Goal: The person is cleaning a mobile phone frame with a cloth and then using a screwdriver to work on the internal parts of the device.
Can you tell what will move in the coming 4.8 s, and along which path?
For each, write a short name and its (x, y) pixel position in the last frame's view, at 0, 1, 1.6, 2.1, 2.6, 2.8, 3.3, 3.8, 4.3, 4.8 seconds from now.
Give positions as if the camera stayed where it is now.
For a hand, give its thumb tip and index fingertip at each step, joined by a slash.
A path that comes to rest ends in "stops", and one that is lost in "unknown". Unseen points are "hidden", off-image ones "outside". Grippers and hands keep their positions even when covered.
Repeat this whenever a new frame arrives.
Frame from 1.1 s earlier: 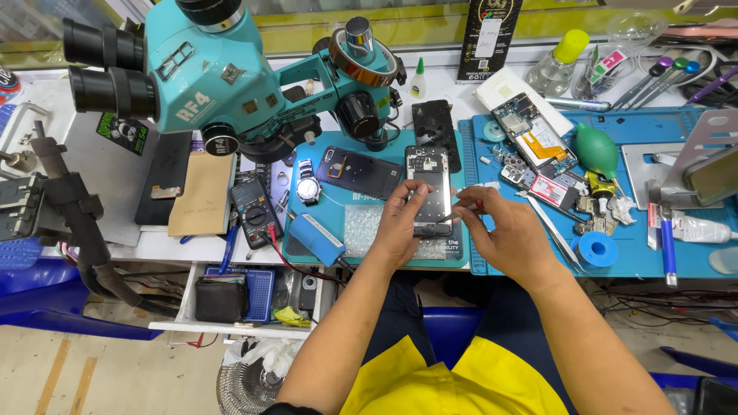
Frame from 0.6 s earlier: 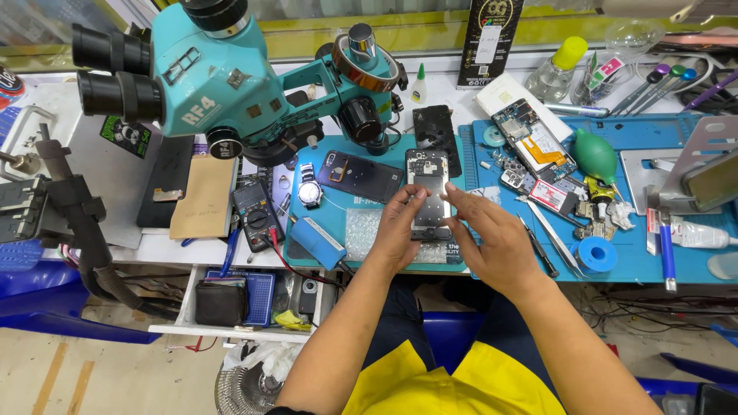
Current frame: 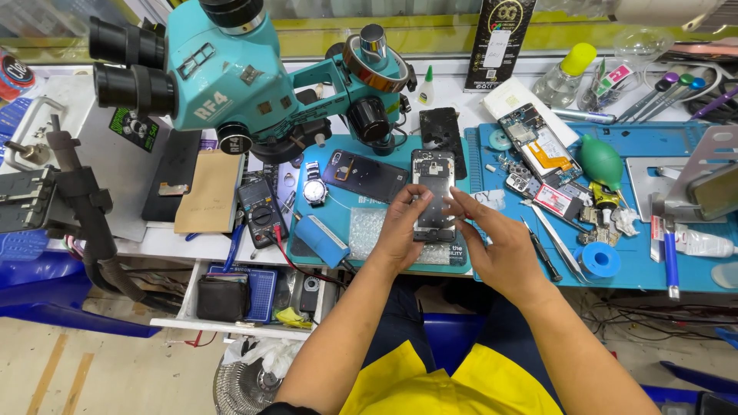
precision screwdriver with red cap: (466, 218) hidden (488, 208) (487, 208) (488, 208) (487, 216) (461, 227) (450, 231) hidden hidden
left hand: (430, 193)/(427, 194) (427, 191)/(426, 195) (429, 193)/(433, 190) (428, 194)/(433, 190) (430, 196)/(437, 191) (419, 187)/(442, 175) (404, 186)/(436, 177) (405, 184)/(437, 176) (405, 186)/(436, 187) (410, 186)/(434, 188)
right hand: (458, 222)/(450, 193) (449, 231)/(442, 211) (479, 206)/(500, 211) (474, 207)/(495, 211) (477, 207)/(499, 208) (471, 213)/(490, 202) (449, 226)/(453, 203) (440, 235)/(434, 210) (432, 231)/(422, 209) (437, 230)/(419, 207)

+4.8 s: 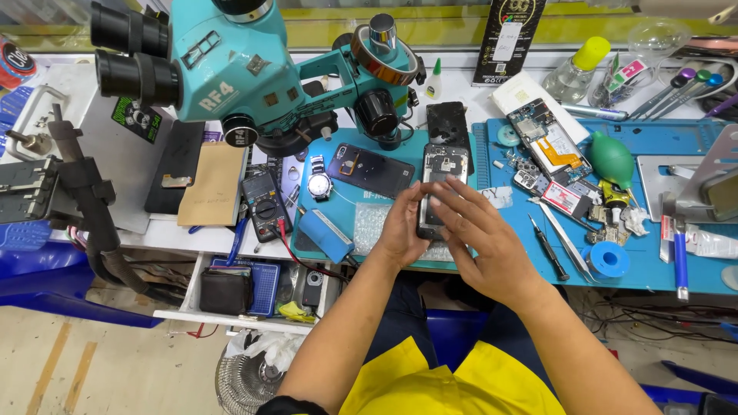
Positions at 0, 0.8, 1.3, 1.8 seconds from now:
opened black and silver phone frame: (443, 190) (456, 176) (450, 186) (448, 185)
left hand: (415, 181)/(440, 184) (435, 198)/(428, 208) (436, 196)/(431, 199) (442, 197)/(438, 192)
right hand: (443, 226)/(426, 203) (401, 182)/(412, 177) (383, 177)/(382, 174) (388, 174)/(385, 172)

